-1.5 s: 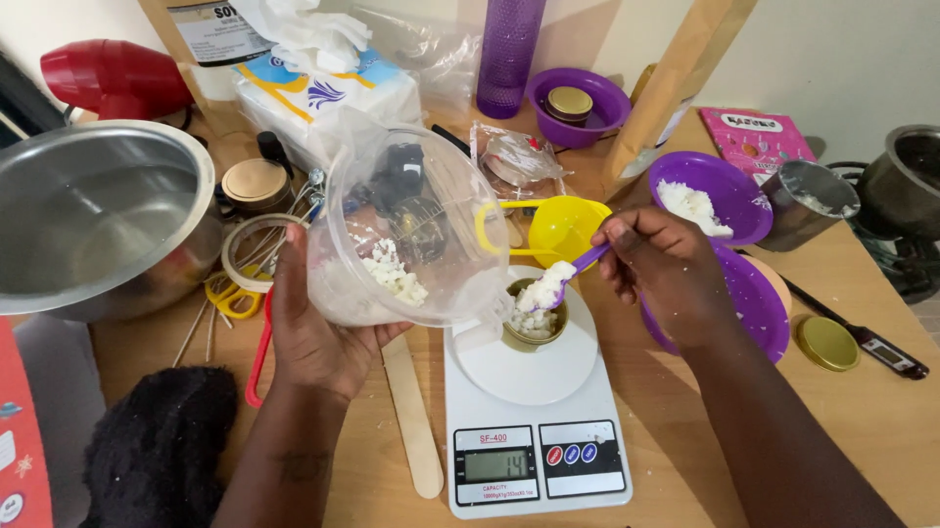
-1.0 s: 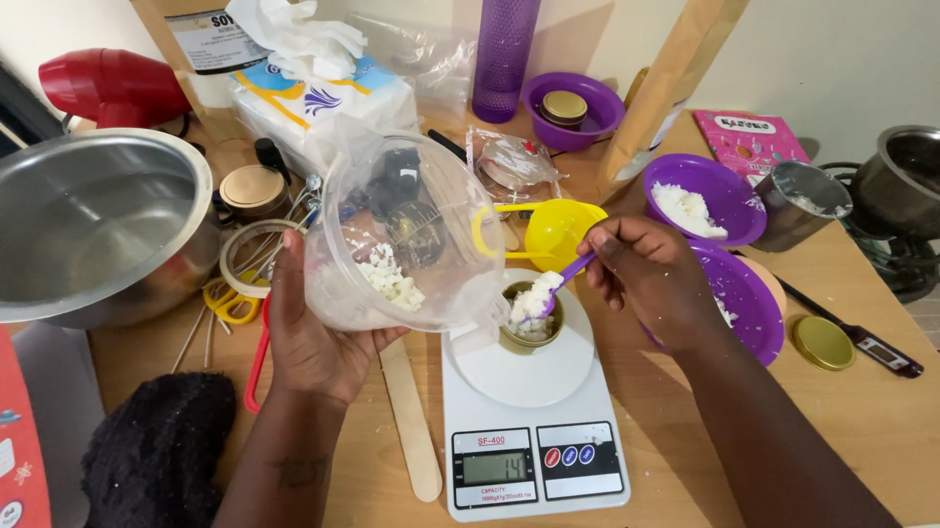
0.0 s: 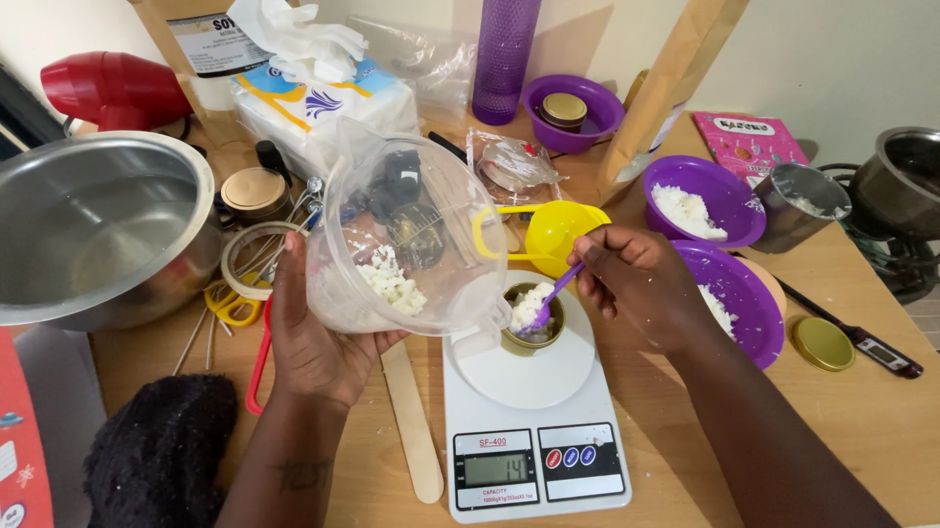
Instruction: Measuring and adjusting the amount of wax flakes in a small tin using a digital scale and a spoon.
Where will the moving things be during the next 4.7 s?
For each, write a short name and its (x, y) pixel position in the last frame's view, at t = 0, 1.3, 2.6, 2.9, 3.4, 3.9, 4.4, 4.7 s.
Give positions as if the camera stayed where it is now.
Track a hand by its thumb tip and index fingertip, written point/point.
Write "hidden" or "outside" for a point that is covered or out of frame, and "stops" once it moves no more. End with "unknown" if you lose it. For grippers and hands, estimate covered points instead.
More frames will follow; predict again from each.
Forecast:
purple plastic spoon: (551, 296) (547, 299) (567, 268) (593, 252) (433, 232) (412, 276) (388, 282) (408, 241)
left hand: (282, 223)/(368, 235) (284, 220)/(369, 235) (279, 219)/(366, 232) (273, 221)/(363, 233) (277, 240)/(343, 225) (303, 242)/(356, 228) (312, 239)/(381, 237) (288, 239)/(366, 220)
right hand: (584, 244)/(572, 267) (571, 247)/(568, 274) (614, 213)/(601, 238) (660, 190)/(636, 214) (490, 201)/(472, 198) (426, 253)/(434, 283) (415, 253)/(409, 278) (455, 206)/(432, 220)

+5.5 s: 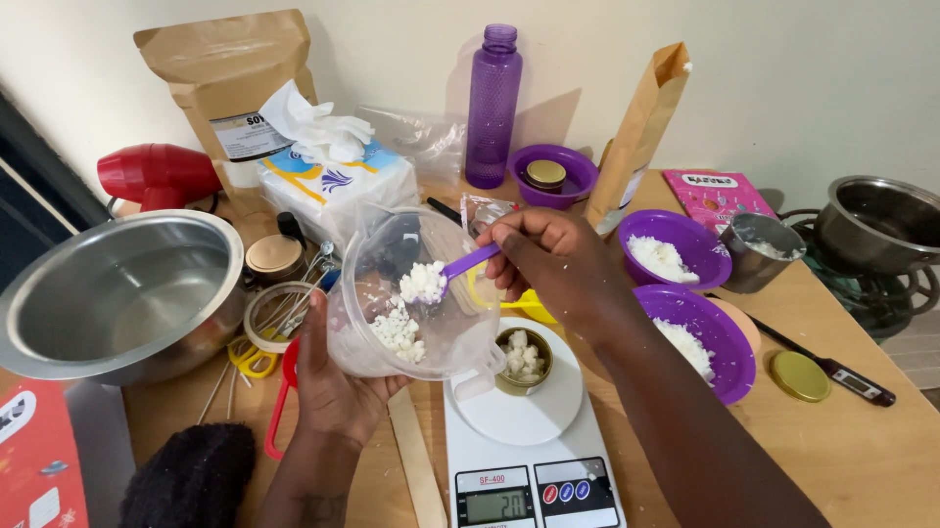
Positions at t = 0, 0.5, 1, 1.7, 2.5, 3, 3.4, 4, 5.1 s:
purple plastic spoon: (452, 270) (454, 268) (480, 283) (558, 325) (550, 341) (549, 345) stops
left hand: (312, 298)/(372, 279) (311, 297)/(376, 278) (308, 298)/(367, 281) (308, 287)/(358, 284) (302, 281)/(366, 282) (304, 285)/(368, 283) (301, 284)/(367, 282) (305, 298)/(357, 275) (305, 298)/(361, 275)
right hand: (498, 228)/(478, 243) (500, 226)/(483, 242) (525, 247)/(512, 261) (602, 290)/(587, 298) (582, 301)/(568, 313) (579, 305)/(567, 321) (577, 306)/(565, 323) (570, 307)/(564, 325) (567, 306)/(562, 327)

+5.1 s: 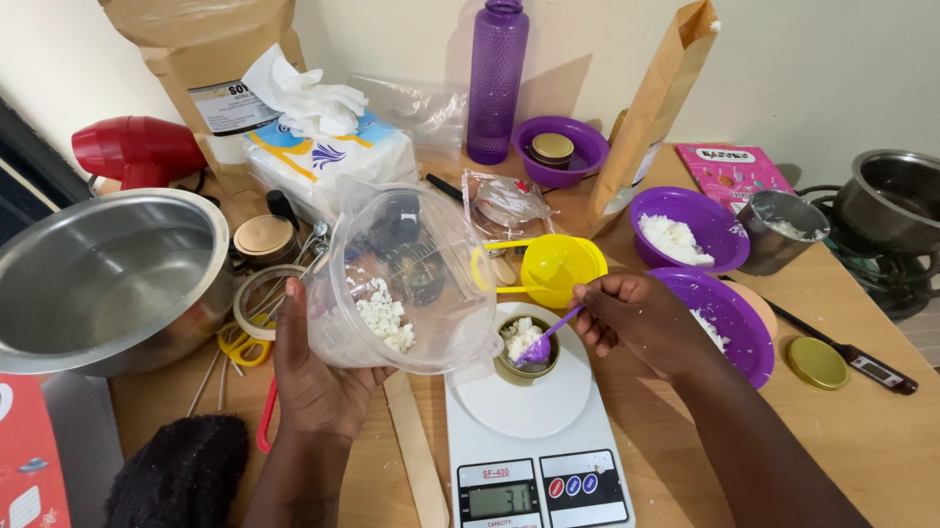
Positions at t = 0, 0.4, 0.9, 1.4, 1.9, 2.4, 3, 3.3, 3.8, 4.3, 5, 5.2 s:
purple plastic spoon: (549, 333) (548, 329) (547, 328) (546, 328) (550, 325) (552, 323) (562, 312) (560, 313) (559, 313) (560, 314) (547, 322) (547, 322)
right hand: (575, 291)/(569, 313) (572, 289)/(571, 316) (571, 289)/(575, 320) (572, 290)/(577, 320) (579, 285)/(585, 312) (583, 278)/(590, 315) (601, 263)/(598, 294) (602, 267)/(595, 283) (596, 273)/(592, 289) (599, 273)/(595, 292) (579, 288)/(581, 308) (579, 287)/(583, 309)

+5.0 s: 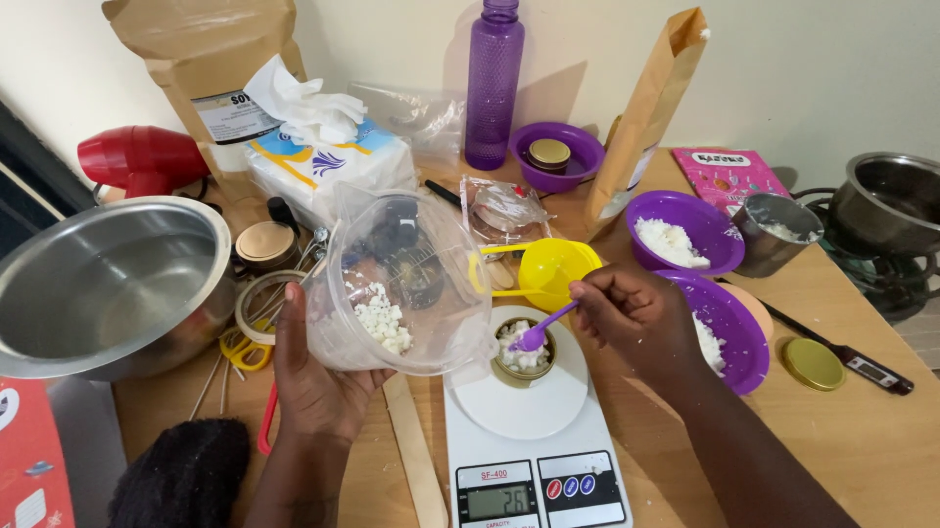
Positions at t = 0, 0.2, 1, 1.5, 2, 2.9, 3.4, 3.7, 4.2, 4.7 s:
purple plastic spoon: (545, 324) (545, 324) (558, 320) (555, 319) (543, 316) (556, 321) (548, 317) (552, 317) (552, 328) (569, 293)
right hand: (576, 291)/(579, 311) (577, 289)/(581, 311) (585, 288)/(592, 304) (587, 287)/(591, 302) (576, 295)/(581, 303) (586, 289)/(595, 305) (581, 291)/(585, 307) (585, 288)/(590, 304) (583, 295)/(588, 312) (625, 258)/(613, 268)

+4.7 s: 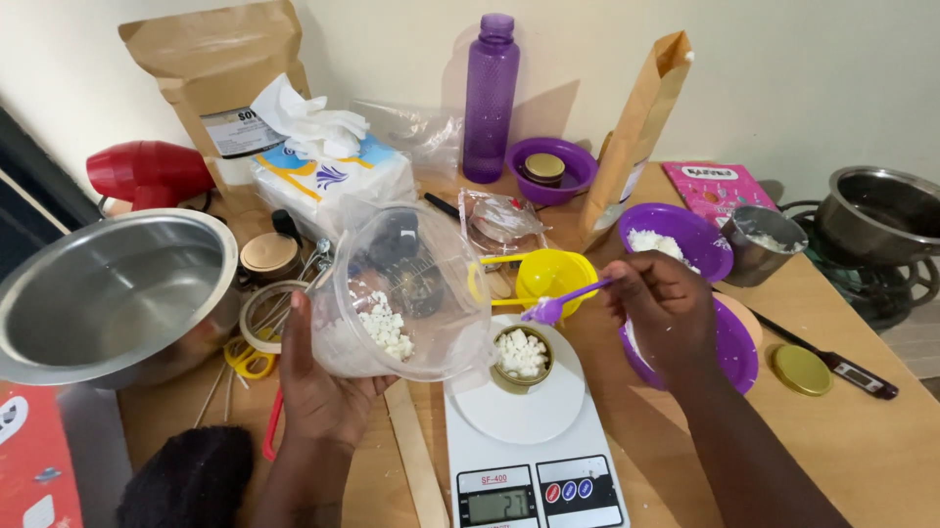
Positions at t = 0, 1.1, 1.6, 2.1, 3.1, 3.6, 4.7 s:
clear plastic measuring jug: (401, 293) (407, 311) (402, 306) (408, 314) (412, 302) (411, 303) (393, 295)
purple plastic spoon: (566, 301) (408, 320) (402, 338) (387, 325) (428, 266) (434, 270) (567, 311)
left hand: (292, 300)/(350, 283) (315, 302)/(360, 271) (309, 301)/(356, 273) (319, 301)/(382, 292) (308, 297)/(371, 275) (307, 298)/(369, 277) (288, 297)/(345, 276)
right hand: (618, 267)/(606, 277) (442, 319)/(438, 336) (422, 321)/(414, 342) (414, 304)/(401, 317) (475, 231)/(452, 244) (480, 231)/(459, 247) (608, 278)/(591, 292)

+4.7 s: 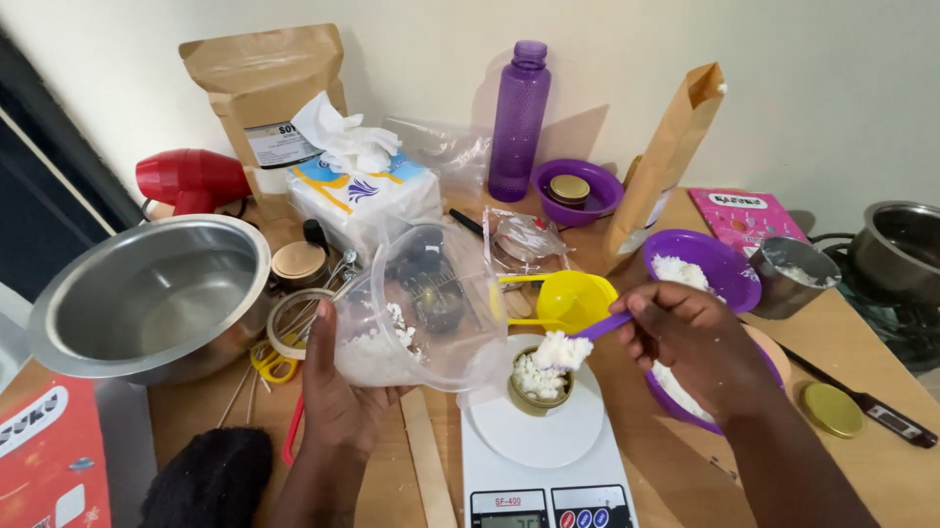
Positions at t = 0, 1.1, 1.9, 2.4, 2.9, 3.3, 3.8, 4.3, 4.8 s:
purple plastic spoon: (592, 333) (573, 362) (573, 364) stops
right hand: (635, 302)/(617, 315) (601, 325)/(592, 344) (599, 323)/(593, 345) (597, 322)/(593, 345) (599, 321)/(600, 345) stops

